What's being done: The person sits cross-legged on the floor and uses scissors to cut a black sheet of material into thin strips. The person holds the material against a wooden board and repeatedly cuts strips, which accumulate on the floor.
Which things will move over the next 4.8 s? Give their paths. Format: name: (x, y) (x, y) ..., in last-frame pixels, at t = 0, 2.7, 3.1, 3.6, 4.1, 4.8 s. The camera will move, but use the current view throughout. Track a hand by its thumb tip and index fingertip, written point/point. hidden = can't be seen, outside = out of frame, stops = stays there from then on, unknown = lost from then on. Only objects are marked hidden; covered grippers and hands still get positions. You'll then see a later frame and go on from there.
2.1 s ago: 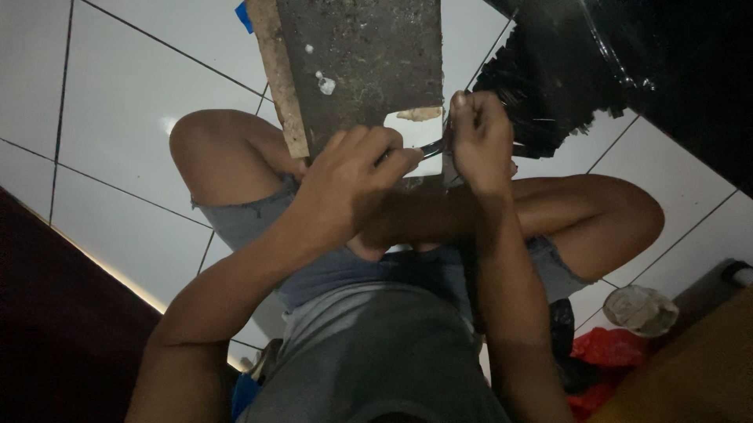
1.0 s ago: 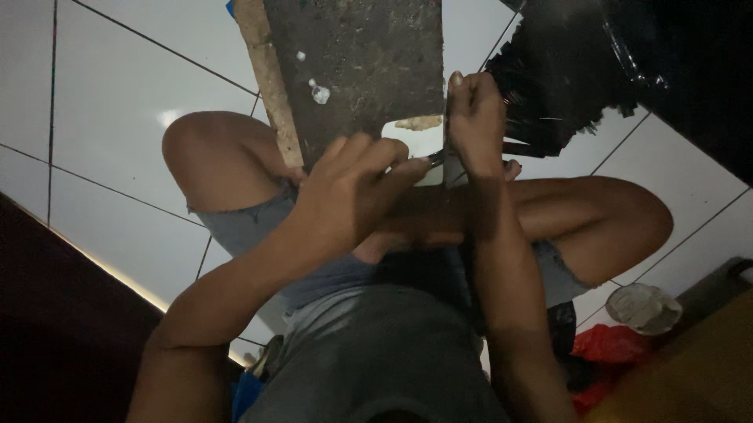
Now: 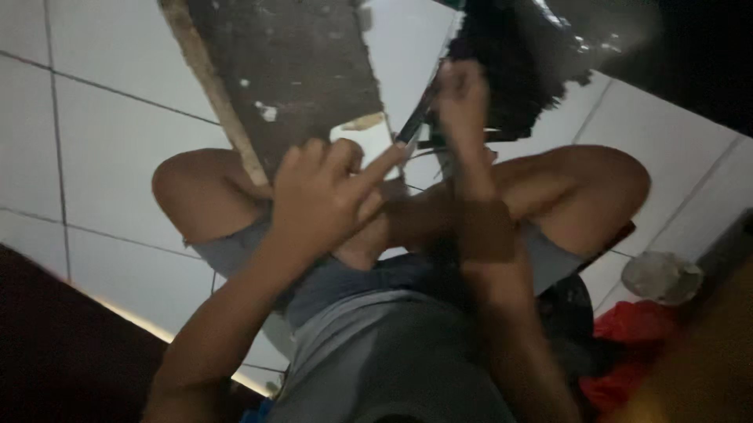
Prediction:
left hand: (376, 186)/(406, 144) outside outside outside outside (353, 184)/(365, 158)
right hand: (449, 61)/(448, 72) (559, 77)/(568, 72) (537, 81)/(546, 78) (538, 103)/(546, 98) (544, 103)/(547, 99) (423, 172)/(417, 146)

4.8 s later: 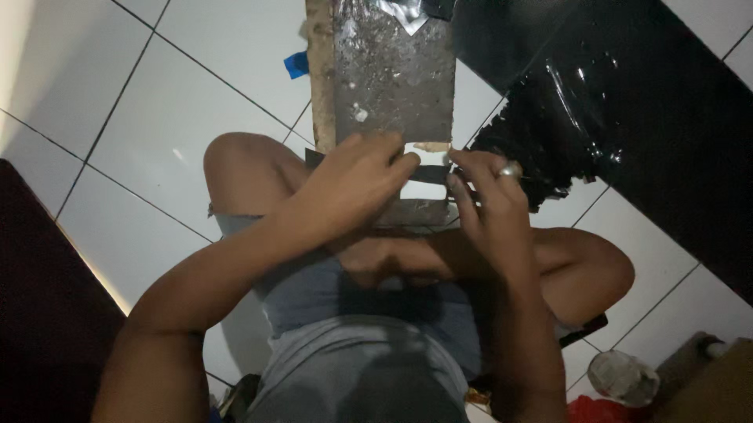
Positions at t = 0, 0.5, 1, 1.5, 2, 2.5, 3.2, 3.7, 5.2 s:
glossy black strip: (379, 168) (369, 173) (370, 172) (390, 176) (422, 174) (434, 173) (437, 175) (444, 169) (366, 168)
left hand: (394, 177)/(410, 158) (407, 186)/(421, 165) (397, 192)/(416, 172) (416, 211)/(428, 167) (404, 188)/(424, 169) (403, 182)/(428, 167) (406, 179)/(431, 162) (411, 185)/(437, 165) (403, 189)/(419, 168)
right hand: (455, 180)/(455, 157) (442, 179)/(438, 161) (457, 187)/(438, 168) (450, 162)/(449, 166) (457, 146)/(452, 158) (463, 143)/(458, 158) (456, 133)/(453, 147) (457, 129)/(457, 143) (437, 188)/(436, 170)

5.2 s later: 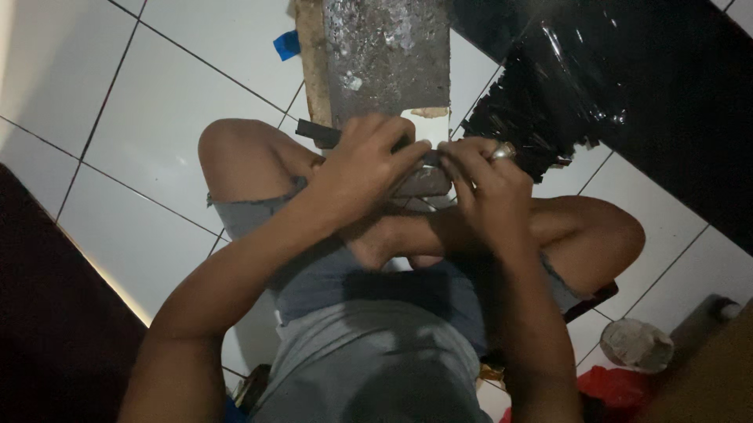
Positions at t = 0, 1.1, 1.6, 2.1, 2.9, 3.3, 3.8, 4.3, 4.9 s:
glossy black strip: (371, 146) (384, 152) (426, 145) (438, 145) (443, 149) (443, 151) (447, 146) (480, 147) hidden
left hand: (410, 165)/(426, 141) (416, 163)/(430, 143) (407, 164)/(426, 142) (409, 164)/(433, 141) (419, 171)/(439, 139) (419, 169)/(437, 141) (424, 164)/(448, 141) (420, 168)/(456, 138) (395, 168)/(416, 148)
right hand: (446, 161)/(444, 143) (469, 139)/(462, 139) (463, 120)/(458, 135) (465, 119)/(461, 132) (463, 112)/(457, 129) (458, 114)/(456, 128) (454, 111)/(457, 125) (574, 100)/(577, 101) (568, 200)/(578, 192)

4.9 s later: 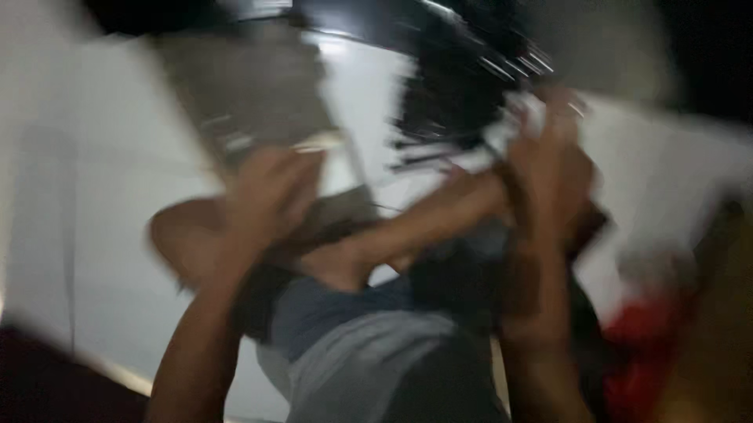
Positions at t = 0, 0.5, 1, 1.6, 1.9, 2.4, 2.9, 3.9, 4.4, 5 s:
glossy black strip: hidden hidden hidden hidden hidden hidden (160, 24) (279, 188) (286, 194) (340, 165)
small gold packet: (517, 311) (517, 311) (513, 317) (505, 184) (372, 112) hidden hidden hidden hidden hidden
left hand: (314, 177)/(322, 150) (272, 166)/(277, 151) (252, 181)/(256, 160) (320, 180)/(324, 161) (330, 190)/(333, 173) (339, 201)/(339, 185) (291, 193)/(269, 157) (313, 183)/(322, 160) (324, 185)/(326, 158) (319, 191)/(325, 166)
right hand: (525, 124)/(534, 110) (640, 298)/(663, 289) (493, 323)/(498, 320) (512, 160)/(528, 145) (374, 76)/(393, 65) outside (209, 34)/(182, 22) (352, 164)/(335, 150) (386, 144)/(370, 129) (367, 119)/(372, 134)

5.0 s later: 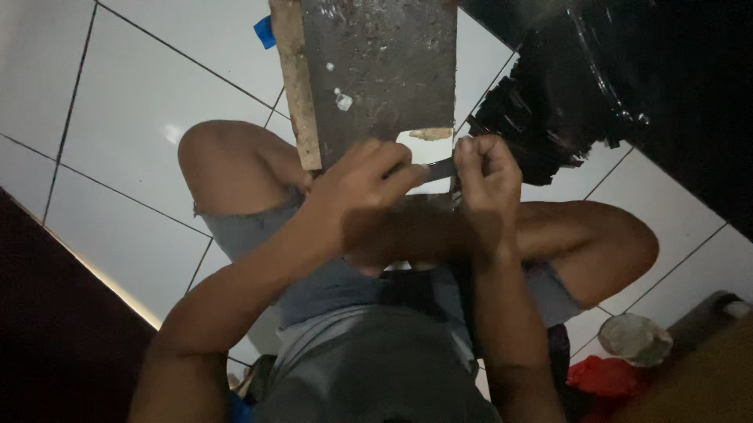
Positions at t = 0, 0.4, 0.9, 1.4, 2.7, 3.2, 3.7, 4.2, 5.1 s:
glossy black strip: (426, 174) (438, 171) (441, 171) (443, 166) (393, 165) (358, 175) (357, 175) (379, 186) (427, 183)
left hand: (400, 189)/(422, 171) (398, 189)/(426, 175) (396, 190)/(425, 167) (408, 185)/(433, 168) (382, 193)/(408, 158) (401, 202)/(418, 168) (399, 204)/(419, 182) (416, 202)/(430, 174) (399, 212)/(421, 185)
right hand: (465, 143)/(460, 157) (469, 133)/(467, 151) (465, 121)/(465, 141) (463, 118)/(462, 134) (411, 248)/(419, 237) (436, 185)/(438, 169) (444, 191)/(437, 179) (466, 177)/(462, 160) (458, 152)/(456, 165)

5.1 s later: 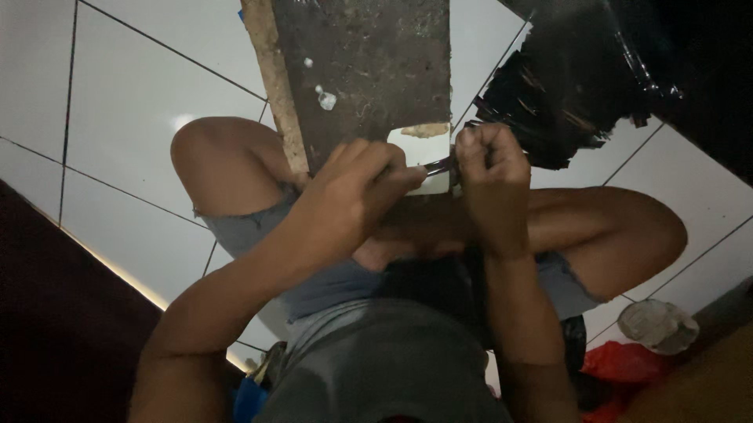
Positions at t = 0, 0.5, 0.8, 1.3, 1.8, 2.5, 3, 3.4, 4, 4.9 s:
glossy black strip: (431, 169) (436, 167) (439, 165) (448, 156) (452, 116) (541, 181) (478, 231) (430, 281) (466, 275) hidden
left hand: (398, 202)/(421, 172) (412, 209)/(426, 164) (409, 211)/(421, 169) (406, 195)/(424, 168) (403, 211)/(428, 170) (442, 199)/(443, 135) (399, 243)/(391, 184) (457, 312)/(478, 298) (464, 291)/(470, 276) (357, 70)/(359, 29)
right hand: (466, 133)/(465, 147) (470, 117)/(464, 132) (471, 110)/(466, 125) (475, 99)/(473, 117) (505, 96)/(506, 108) (699, 226)/(677, 229) (596, 254)/(593, 252) (525, 301)/(528, 279) (500, 274)/(492, 269) (609, 158)/(615, 143)

